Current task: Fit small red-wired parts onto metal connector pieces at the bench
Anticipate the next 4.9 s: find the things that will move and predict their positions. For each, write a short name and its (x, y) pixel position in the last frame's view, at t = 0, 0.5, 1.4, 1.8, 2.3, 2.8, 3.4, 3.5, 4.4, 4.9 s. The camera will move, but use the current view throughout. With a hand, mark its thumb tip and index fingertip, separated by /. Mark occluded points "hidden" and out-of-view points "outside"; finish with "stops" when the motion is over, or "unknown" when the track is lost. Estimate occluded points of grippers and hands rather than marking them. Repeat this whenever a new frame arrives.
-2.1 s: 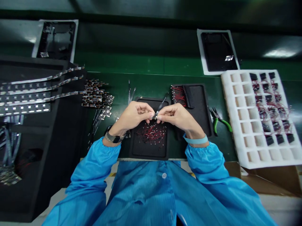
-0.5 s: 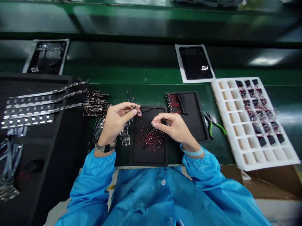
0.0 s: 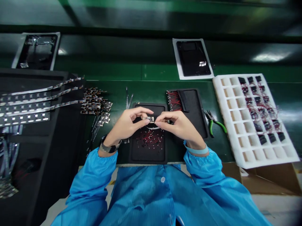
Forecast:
small metal connector board with ribbon cable: (151, 119) (153, 126) (153, 126) (153, 128) (153, 128) (153, 124) (188, 123) (173, 118) (149, 117) (144, 113)
tiny red-wired part with white plug: (155, 122) (155, 125) (154, 125) (154, 126) (154, 127) (157, 119) (161, 120) (157, 116) hidden hidden
left hand: (151, 121)/(153, 116) (152, 125)/(154, 123) (152, 125)/(153, 125) (151, 126)/(152, 126) (151, 126)/(152, 126) (149, 124)/(150, 120) (157, 116)/(149, 110) (153, 111)/(146, 102) (140, 114)/(138, 114) (116, 127)/(115, 124)
right hand: (155, 124)/(156, 125) (156, 127)/(156, 128) (155, 127)/(155, 128) (154, 130)/(155, 129) (155, 130)/(155, 129) (179, 112)/(174, 111) (152, 132)/(150, 121) (155, 125)/(152, 124) (156, 116)/(157, 114) (183, 99)/(181, 100)

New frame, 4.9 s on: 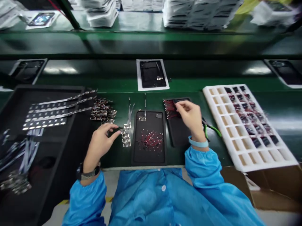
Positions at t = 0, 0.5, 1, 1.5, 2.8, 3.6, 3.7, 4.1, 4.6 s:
small metal connector board with ribbon cable: hidden (126, 126) (121, 127) (138, 119) (153, 122) (155, 124) stops
small black part with red wires: hidden hidden (181, 114) (169, 118) (157, 121) (157, 125) stops
left hand: (119, 131)/(118, 129) (126, 129)/(126, 124) (119, 127)/(116, 129) (138, 122)/(137, 122) (154, 125)/(156, 127) (153, 125)/(152, 122) (154, 126)/(153, 123) stops
right hand: (176, 106)/(175, 106) (180, 117)/(180, 114) (182, 115)/(181, 115) (169, 118)/(172, 118) (159, 123)/(159, 121) (157, 128)/(158, 129) (156, 128)/(157, 130) (156, 128)/(156, 129) (155, 127)/(155, 128)

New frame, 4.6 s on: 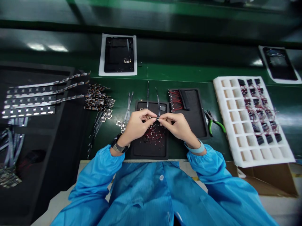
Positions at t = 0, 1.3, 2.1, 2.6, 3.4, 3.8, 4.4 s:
small metal connector board with ribbon cable: (158, 118) (139, 106) (136, 110) (140, 111) (145, 113) (143, 115) (157, 128)
small black part with red wires: (159, 119) hidden (139, 117) (142, 117) hidden hidden hidden
tiny red-wired part with white plug: hidden (155, 125) (149, 127) (153, 125) (154, 123) (156, 123) (159, 129)
left hand: (156, 119)/(156, 118) (138, 111)/(134, 106) (136, 109)/(132, 106) (140, 111)/(137, 108) (143, 113)/(141, 111) (146, 113)/(144, 107) (156, 129)/(157, 127)
right hand: (159, 121)/(158, 122) (158, 123)/(159, 123) (155, 127)/(158, 127) (158, 124)/(159, 120) (157, 122)/(156, 121) (156, 125)/(156, 124) (159, 132)/(159, 133)

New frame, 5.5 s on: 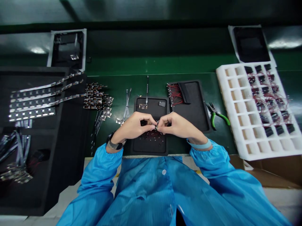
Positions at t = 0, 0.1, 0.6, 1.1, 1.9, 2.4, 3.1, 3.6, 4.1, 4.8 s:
small metal connector board with ribbon cable: (156, 126) (156, 126) (155, 127) (156, 128) (153, 105) (262, 35) (216, 53) stops
left hand: (155, 127)/(156, 126) (154, 127)/(156, 126) (154, 128)/(154, 127) (154, 129)/(154, 128) (170, 104)/(168, 103) (300, 21)/(299, 19) (230, 56)/(228, 58) (214, 144)/(216, 135) (198, 141)/(199, 132) (191, 138)/(191, 135)
right hand: (159, 131)/(159, 133) (158, 130)/(158, 132) (155, 130)/(157, 133) (155, 131)/(156, 132) (206, 93)/(201, 97) (219, 87)/(212, 89) (224, 85)/(216, 87) (256, 76)/(235, 84) (231, 78)/(210, 82) (219, 68)/(205, 78)

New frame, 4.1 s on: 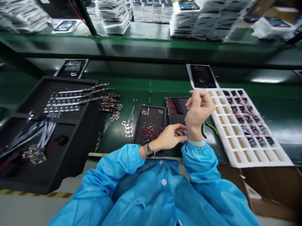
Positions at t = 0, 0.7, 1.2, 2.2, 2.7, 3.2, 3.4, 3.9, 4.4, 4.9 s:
small metal connector board with ribbon cable: hidden hidden hidden hidden hidden (123, 127) (124, 121) (146, 109) (156, 112) (157, 113)
small black part with red wires: hidden hidden hidden hidden hidden (180, 107) (181, 104) (166, 108) (158, 113) (158, 115)
left hand: (188, 140)/(189, 133) (182, 138)/(183, 136) (184, 137)/(183, 140) (142, 114)/(142, 110) (123, 128)/(122, 124) (122, 127)/(120, 127) (124, 121)/(121, 121) (147, 111)/(144, 110) (157, 112)/(154, 111) (158, 114)/(155, 113)
right hand: (198, 90)/(190, 94) (196, 87)/(189, 93) (195, 90)/(188, 96) (178, 114)/(180, 111) (178, 115)/(179, 111) (183, 109)/(182, 111) (184, 105)/(183, 112) (166, 108)/(165, 110) (157, 114)/(157, 116) (158, 117)/(157, 119)

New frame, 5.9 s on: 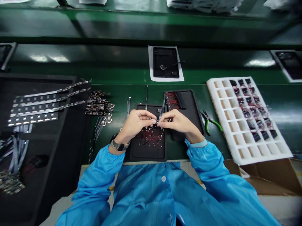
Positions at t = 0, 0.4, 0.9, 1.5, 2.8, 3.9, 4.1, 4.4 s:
small metal connector board with ribbon cable: (158, 121) (157, 121) (156, 118) (156, 120) (135, 108) (142, 109) (143, 109) (143, 111)
tiny red-wired part with white plug: hidden hidden hidden hidden (149, 130) (157, 122) (159, 120) (159, 116)
left hand: (159, 122)/(156, 119) (158, 123)/(156, 120) (157, 120)/(155, 117) (157, 123)/(154, 120) (135, 108)/(131, 105) (140, 110)/(139, 107) (142, 110)/(140, 107) (143, 111)/(142, 108)
right hand: (158, 125)/(159, 128) (157, 125)/(159, 128) (157, 122)/(156, 123) (156, 125)/(157, 125) (150, 131)/(150, 131) (159, 118)/(156, 113) (160, 115)/(158, 114) (161, 117)/(159, 118)

